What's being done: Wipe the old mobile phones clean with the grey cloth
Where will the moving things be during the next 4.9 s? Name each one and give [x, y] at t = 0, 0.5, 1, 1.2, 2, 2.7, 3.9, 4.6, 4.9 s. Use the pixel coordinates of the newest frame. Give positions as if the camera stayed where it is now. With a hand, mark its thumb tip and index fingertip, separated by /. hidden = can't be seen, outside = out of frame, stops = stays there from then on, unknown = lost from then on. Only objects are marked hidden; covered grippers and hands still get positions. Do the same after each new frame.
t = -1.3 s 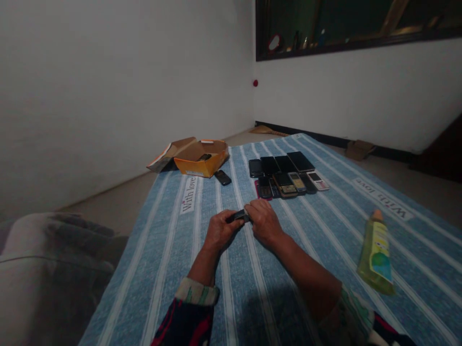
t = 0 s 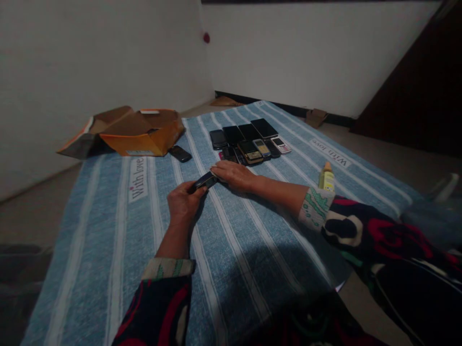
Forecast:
black keypad phone with silver trim: [204, 182] [203, 183] [202, 183] [202, 184] [203, 184] [192, 194] [195, 189] [194, 184] [193, 182]
grey cloth: [214, 174] [211, 177] [210, 176] [211, 176] [218, 176] [194, 188] [210, 185] [211, 180] [205, 176]
right hand: [218, 176]/[210, 177] [214, 179]/[209, 182] [216, 181]/[210, 182] [216, 179]/[209, 182] [217, 174]/[214, 177] [199, 190]/[192, 192] [209, 180]/[201, 173] [204, 173]/[203, 167] [204, 170]/[196, 163]

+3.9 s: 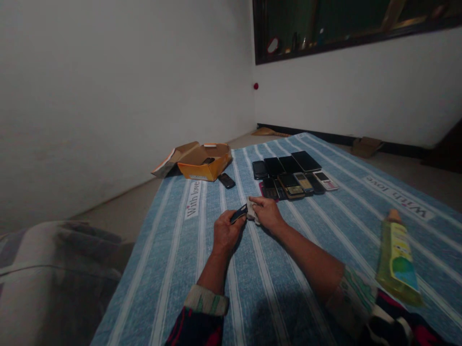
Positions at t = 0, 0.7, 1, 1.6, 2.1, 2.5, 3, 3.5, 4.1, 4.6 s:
grey cloth: [253, 211] [255, 208] [251, 204] [242, 208] [238, 208] [240, 207] [250, 198] [233, 207] [244, 205] [243, 206]
left hand: [244, 217]/[243, 216] [245, 214]/[245, 210] [246, 212]/[246, 204] [245, 213]/[246, 211] [244, 213]/[246, 212] [244, 213]/[245, 212] [247, 213]/[246, 207] [243, 214]/[243, 215] stops
right hand: [252, 206]/[246, 199] [250, 201]/[249, 194] [251, 199]/[245, 191] [245, 205]/[231, 203] [241, 207]/[228, 204] [244, 204]/[232, 200] [255, 193]/[244, 186] [236, 209]/[225, 205] [246, 198]/[237, 198] [244, 200]/[233, 200]

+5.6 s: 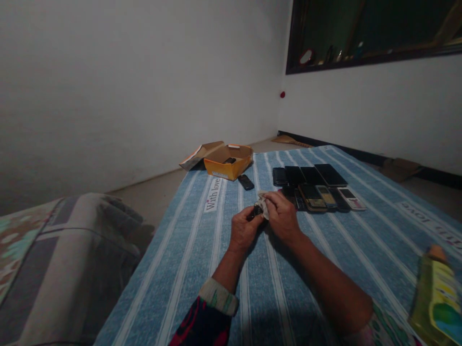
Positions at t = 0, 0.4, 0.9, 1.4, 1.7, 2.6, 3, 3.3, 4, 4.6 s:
black keypad phone with silver trim: [256, 211] [255, 212] [255, 211] [254, 208] [253, 207] [247, 217] [248, 221] [257, 217] [251, 222] [253, 220]
grey cloth: [263, 207] [262, 207] [263, 206] [265, 208] [263, 209] [256, 218] [255, 223] [253, 220] [256, 219] [259, 214]
left hand: [264, 216]/[262, 219] [264, 215]/[262, 219] [265, 215]/[263, 217] [262, 214]/[261, 210] [261, 215]/[260, 206] [260, 220]/[258, 213] [257, 225]/[257, 223] [257, 225]/[256, 225] stops
right hand: [267, 202]/[256, 200] [267, 202]/[256, 201] [267, 200]/[258, 198] [264, 202]/[262, 198] [261, 206]/[257, 197] [257, 214]/[253, 215] [256, 220]/[250, 221] [255, 220]/[249, 218] [256, 216]/[251, 215] [260, 213]/[254, 208]

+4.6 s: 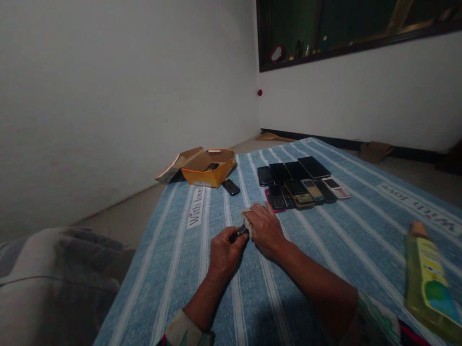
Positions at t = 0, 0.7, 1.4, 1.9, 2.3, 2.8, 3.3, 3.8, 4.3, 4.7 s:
black keypad phone with silver trim: [243, 230] [244, 228] [248, 224] [248, 222] [247, 227] [246, 227] [245, 228] [246, 227] [245, 226] [248, 228]
grey cloth: [248, 222] [254, 216] [263, 208] [241, 222] [255, 208] [253, 209] [251, 210] [254, 209] [252, 213] [250, 214]
left hand: [245, 235]/[245, 236] [246, 234]/[245, 237] [246, 235]/[245, 236] [244, 236]/[243, 241] [247, 234]/[246, 237] [247, 234]/[246, 237] [247, 233]/[246, 237] [247, 233]/[246, 235] [246, 232]/[245, 231] [248, 224]/[248, 226]
right hand: [249, 221]/[242, 216] [255, 217]/[248, 209] [266, 203]/[257, 197] [244, 231]/[237, 228] [260, 218]/[251, 208] [258, 221]/[249, 210] [256, 224]/[246, 213] [263, 221]/[250, 209] [260, 222]/[247, 211] [257, 222]/[246, 212]

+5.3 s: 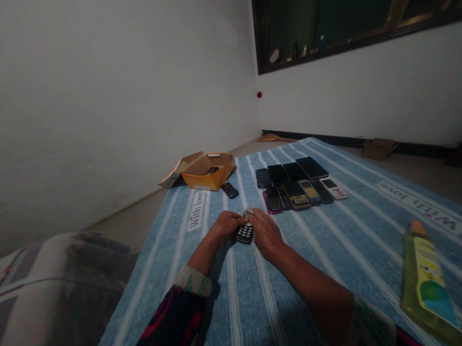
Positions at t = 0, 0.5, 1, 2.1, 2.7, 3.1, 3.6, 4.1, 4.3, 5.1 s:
grey cloth: [248, 213] [250, 213] [249, 215] [255, 212] [250, 216] [247, 212] [252, 217] [251, 224] stops
right hand: [253, 223]/[245, 216] [255, 223]/[245, 218] [252, 224]/[243, 215] [259, 216]/[248, 203] [256, 221]/[240, 211] stops

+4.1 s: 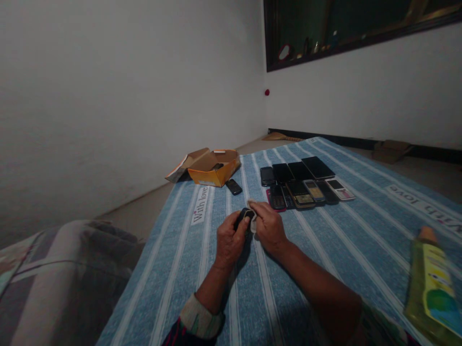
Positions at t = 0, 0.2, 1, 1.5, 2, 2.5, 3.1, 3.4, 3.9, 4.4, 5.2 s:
grey cloth: [253, 220] [253, 222] [253, 222] [253, 223] [258, 224] [254, 221] [254, 221] [240, 209] [246, 206] [250, 204] [251, 204]
right hand: [259, 216]/[244, 205] [258, 217]/[243, 207] [258, 217]/[243, 207] [258, 216]/[242, 207] [260, 215]/[250, 207] [259, 213]/[247, 204] [260, 213]/[244, 204] [247, 218]/[234, 215] [253, 214]/[240, 211] [255, 213]/[243, 208] [256, 213]/[243, 208]

